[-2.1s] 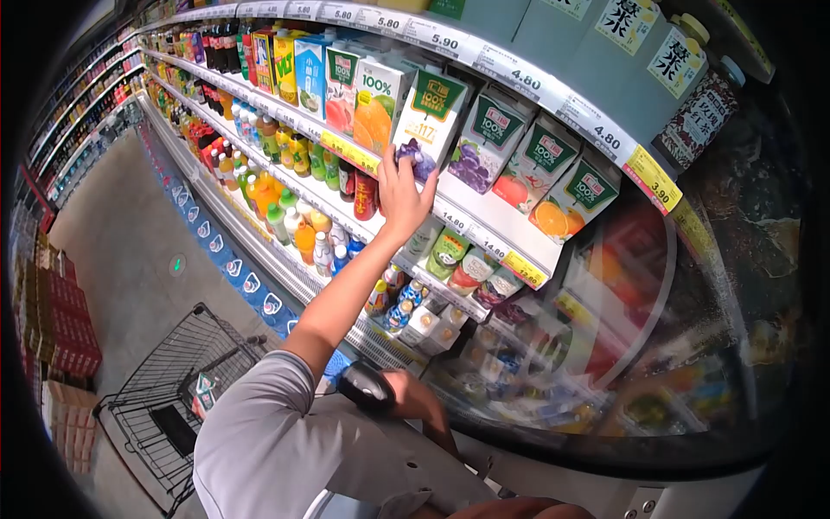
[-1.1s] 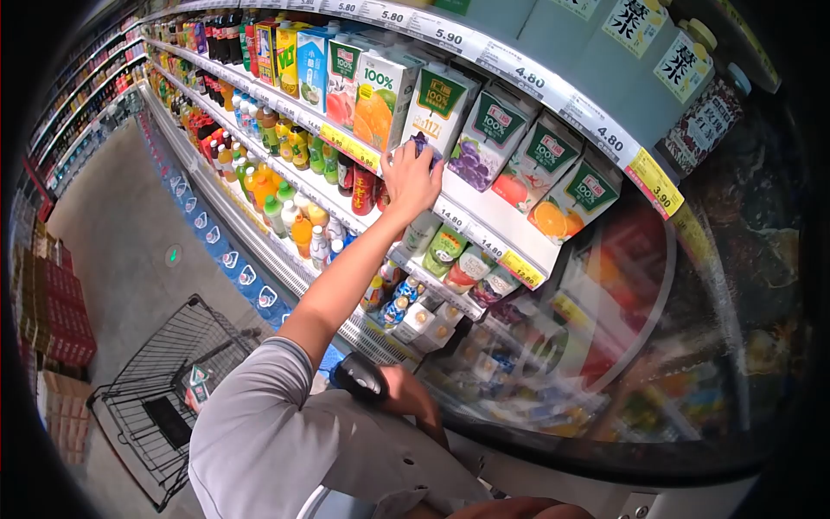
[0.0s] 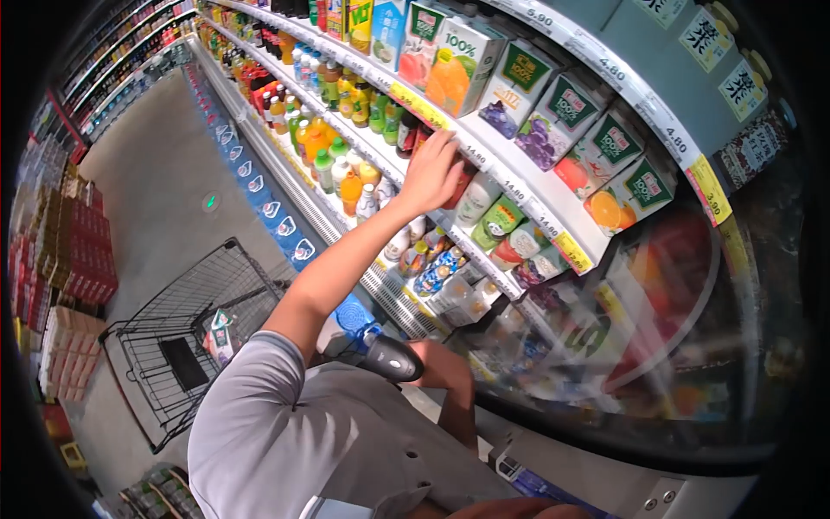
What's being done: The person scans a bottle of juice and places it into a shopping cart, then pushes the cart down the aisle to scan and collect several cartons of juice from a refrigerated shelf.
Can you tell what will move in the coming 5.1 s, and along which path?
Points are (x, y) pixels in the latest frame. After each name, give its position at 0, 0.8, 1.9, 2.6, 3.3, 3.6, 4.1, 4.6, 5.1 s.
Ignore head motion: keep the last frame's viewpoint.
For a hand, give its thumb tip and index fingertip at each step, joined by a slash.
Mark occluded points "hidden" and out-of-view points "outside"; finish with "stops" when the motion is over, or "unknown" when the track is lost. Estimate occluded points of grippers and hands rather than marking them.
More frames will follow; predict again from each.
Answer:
grape juice carton: hidden (208, 342) (224, 347) (182, 319) (179, 308) (183, 306) (229, 304) (407, 203) (524, 116)
black handheld barcode scanner: (393, 358) (344, 349) (236, 358) (203, 340) (214, 335) (233, 341) (290, 348) (364, 351) (367, 344)
left hand: (460, 167)/(456, 144) (224, 361)/(224, 367) (234, 338)/(220, 346) (182, 316)/(181, 324) (174, 305)/(181, 299) (172, 294)/(189, 291) (211, 280)/(239, 277) (400, 204)/(383, 158) (546, 141)/(507, 100)
right hand: (397, 378)/(396, 360) (336, 370)/(347, 354) (222, 372)/(234, 368) (196, 354)/(205, 349) (205, 352)/(211, 346) (222, 356)/(231, 347) (275, 365)/(288, 352) (358, 378)/(367, 360) (379, 360)/(374, 345)

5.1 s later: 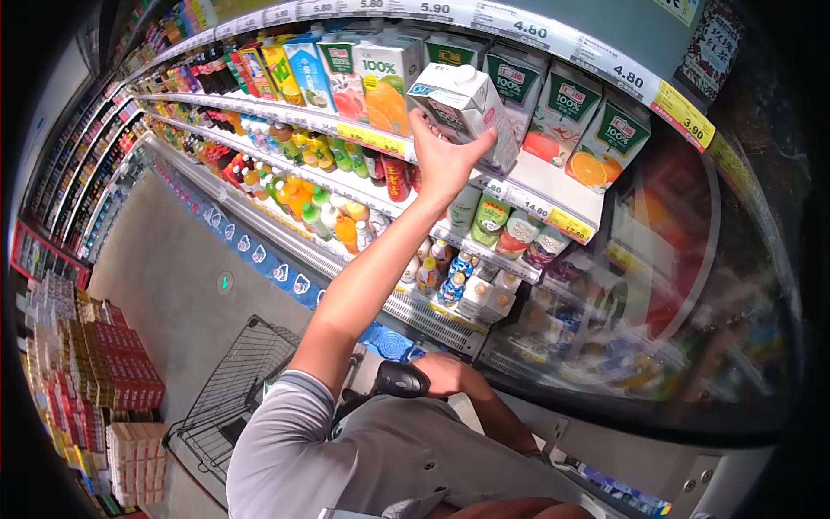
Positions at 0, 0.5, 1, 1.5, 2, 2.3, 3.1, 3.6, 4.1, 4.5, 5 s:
grape juice carton: (464, 114) (497, 111) (494, 121) stops
orange juice carton with dark green label: hidden hidden hidden hidden (277, 416) (284, 416) (261, 403) (232, 374) (230, 376) (268, 380) (314, 354)
black handheld barcode scanner: (401, 380) (408, 371) (403, 384) (376, 379) (289, 391) (298, 393) (287, 407) (265, 396) (302, 377) (354, 390) (366, 400)
left hand: (493, 133)/(441, 106) (522, 134)/(461, 95) (434, 214)/(419, 176) (279, 408)/(276, 406) (283, 428)/(280, 427) (294, 425)/(277, 417) (257, 399)/(258, 401) (226, 373)/(226, 368) (207, 376)/(230, 359) (242, 377)/(272, 359) (282, 346)/(312, 330)
right hand: (416, 391)/(408, 379) (422, 386)/(415, 372) (418, 393)/(414, 383) (369, 400)/(378, 389) (287, 407)/(294, 399) (296, 412)/(304, 403) (283, 422)/(292, 414) (260, 411)/(269, 408) (297, 397)/(302, 395) (350, 414)/(356, 392) (387, 410)/(372, 398)

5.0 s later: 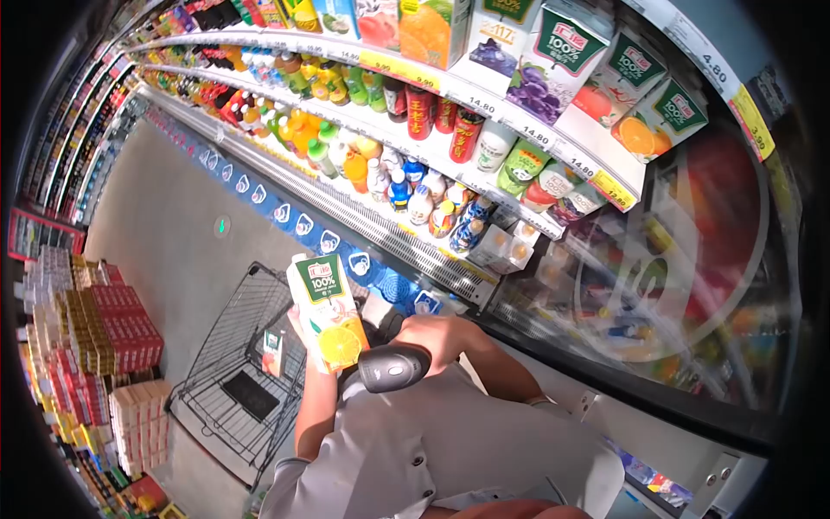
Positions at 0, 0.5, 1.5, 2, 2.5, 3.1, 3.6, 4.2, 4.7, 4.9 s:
orange juice carton with dark green label: (328, 311) (482, 211) (660, 138) (658, 143) stops
black handheld barcode scanner: (393, 367) (436, 336) (459, 309) (460, 304) (458, 305) (436, 334) (344, 354) (300, 364) (295, 388) (289, 385)
left hand: (292, 303)/(326, 284) (488, 248)/(470, 160) (659, 165)/(638, 101) (647, 178)/(635, 111) (647, 180)/(638, 113) (335, 241)/(328, 222) (273, 381)/(259, 377) (276, 354)/(256, 338) (271, 339)/(262, 340) (248, 339)/(253, 343)
right hand: (416, 378)/(399, 364) (452, 355)/(458, 338) (467, 332)/(466, 316) (466, 329)/(470, 315) (466, 332)/(472, 316) (440, 359)/(441, 339) (346, 376)/(350, 360) (299, 384)/(300, 377) (289, 403)/(294, 393) (282, 402)/(290, 392)

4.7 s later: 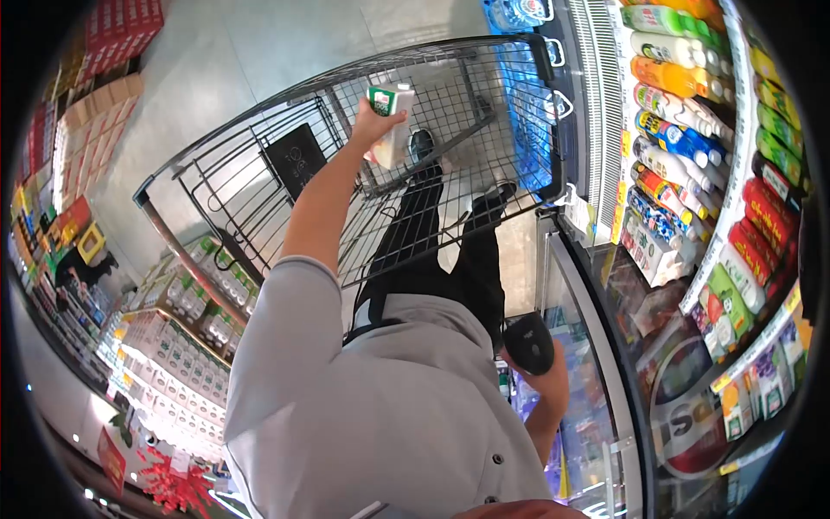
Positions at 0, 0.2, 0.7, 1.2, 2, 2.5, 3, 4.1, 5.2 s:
peach juice carton: (388, 125) (405, 136) (438, 174) (488, 282) (664, 375) (725, 436) (743, 431) (756, 398) (753, 396)
black handheld barcode scanner: (528, 343) (529, 342) (538, 372) (589, 392) (641, 360) (639, 368) (652, 358) (660, 356) (639, 376)
left hand: (403, 115)/(376, 100) (401, 121)/(386, 118) (425, 170)/(405, 130) (450, 283)/(524, 242) (666, 402)/(697, 360) (710, 452)/(738, 443) (728, 442)/(749, 442) (723, 405)/(742, 412) (554, 233)/(547, 212)
right hand: (504, 355)/(515, 341) (502, 358)/(518, 344) (511, 392)/(522, 386) (564, 410)/(583, 391) (628, 371)/(638, 361) (629, 381)/(637, 369) (642, 373)/(643, 362) (652, 369)/(657, 356) (628, 391)/(635, 374)

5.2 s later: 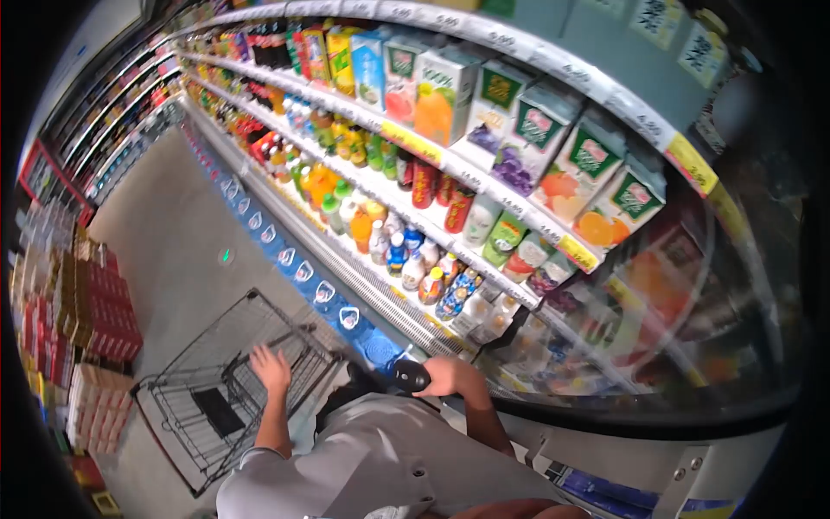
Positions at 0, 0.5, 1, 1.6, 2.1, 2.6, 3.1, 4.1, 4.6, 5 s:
white carton with large orange picture: (442, 100) (442, 100) (442, 100) (442, 100) (442, 100) (442, 100) (442, 100) (411, 114) (275, 267) (226, 295)
black handheld barcode scanner: (410, 376) (383, 389) (294, 399) (256, 417) (251, 395) (292, 366) (337, 349) (350, 345) (327, 331) (265, 318)
wire shopping cart: (233, 385) (229, 387) (198, 366) (181, 345) (180, 332) (190, 326) stops
left hand: (280, 354)/(262, 344) (289, 398)/(265, 389) (249, 360)/(231, 353) (218, 343)/(198, 325) (214, 346)/(195, 328) (274, 349)/(272, 340) (368, 177)/(365, 152) (407, 124)/(378, 88) (250, 241)/(244, 226) (197, 272)/(188, 263)
right hand: (414, 396)/(421, 382) (384, 409)/(393, 393) (294, 417)/(302, 405) (248, 433)/(258, 423) (243, 411)/(256, 404) (285, 387)/(294, 369) (336, 362)/(345, 353) (339, 361)/(351, 354) (320, 345)/(329, 339) (256, 335)/(266, 330)

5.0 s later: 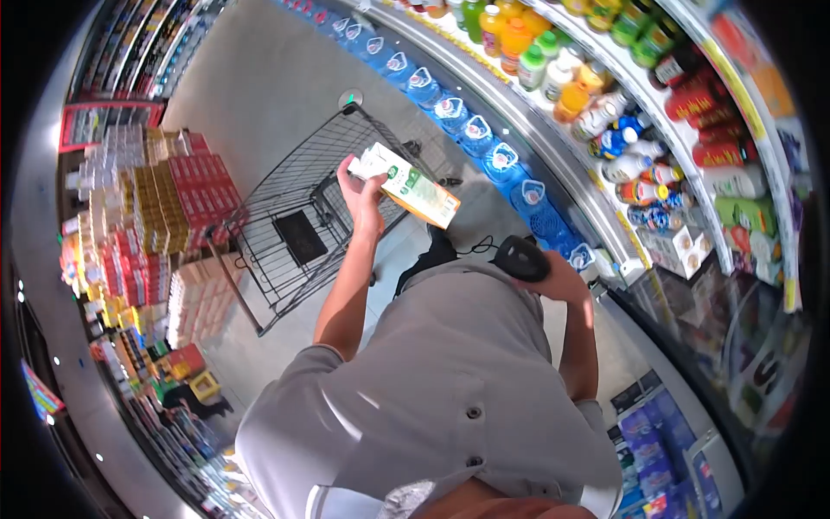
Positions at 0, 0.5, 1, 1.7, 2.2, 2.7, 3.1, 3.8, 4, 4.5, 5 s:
white carton with large orange picture: (407, 186) (351, 197) (336, 211) (333, 218) (364, 212) (386, 214) (386, 214) (386, 214) (386, 214) hidden hidden
black handheld barcode scanner: (521, 259) (413, 228) (378, 223) (366, 227) (399, 239) (410, 249) (435, 245) (498, 250) (523, 258) (588, 278) (614, 295)
left hand: (381, 177)/(353, 158) (307, 193)/(289, 182) (279, 207)/(277, 200) (282, 207)/(291, 199) (351, 209)/(334, 187) (390, 195)/(392, 198) (381, 204)/(388, 200) (421, 197)/(410, 187) (459, 156)/(451, 132) unknown
right hand: (513, 290)/(518, 274) (409, 253)/(418, 249) (374, 247)/(381, 236) (363, 250)/(367, 240) (387, 259)/(398, 258) (398, 266)/(409, 269) (424, 266)/(433, 259) (480, 271)/(491, 264) (505, 277)/(516, 269) (570, 292)/(573, 291) (600, 301)/(596, 303)

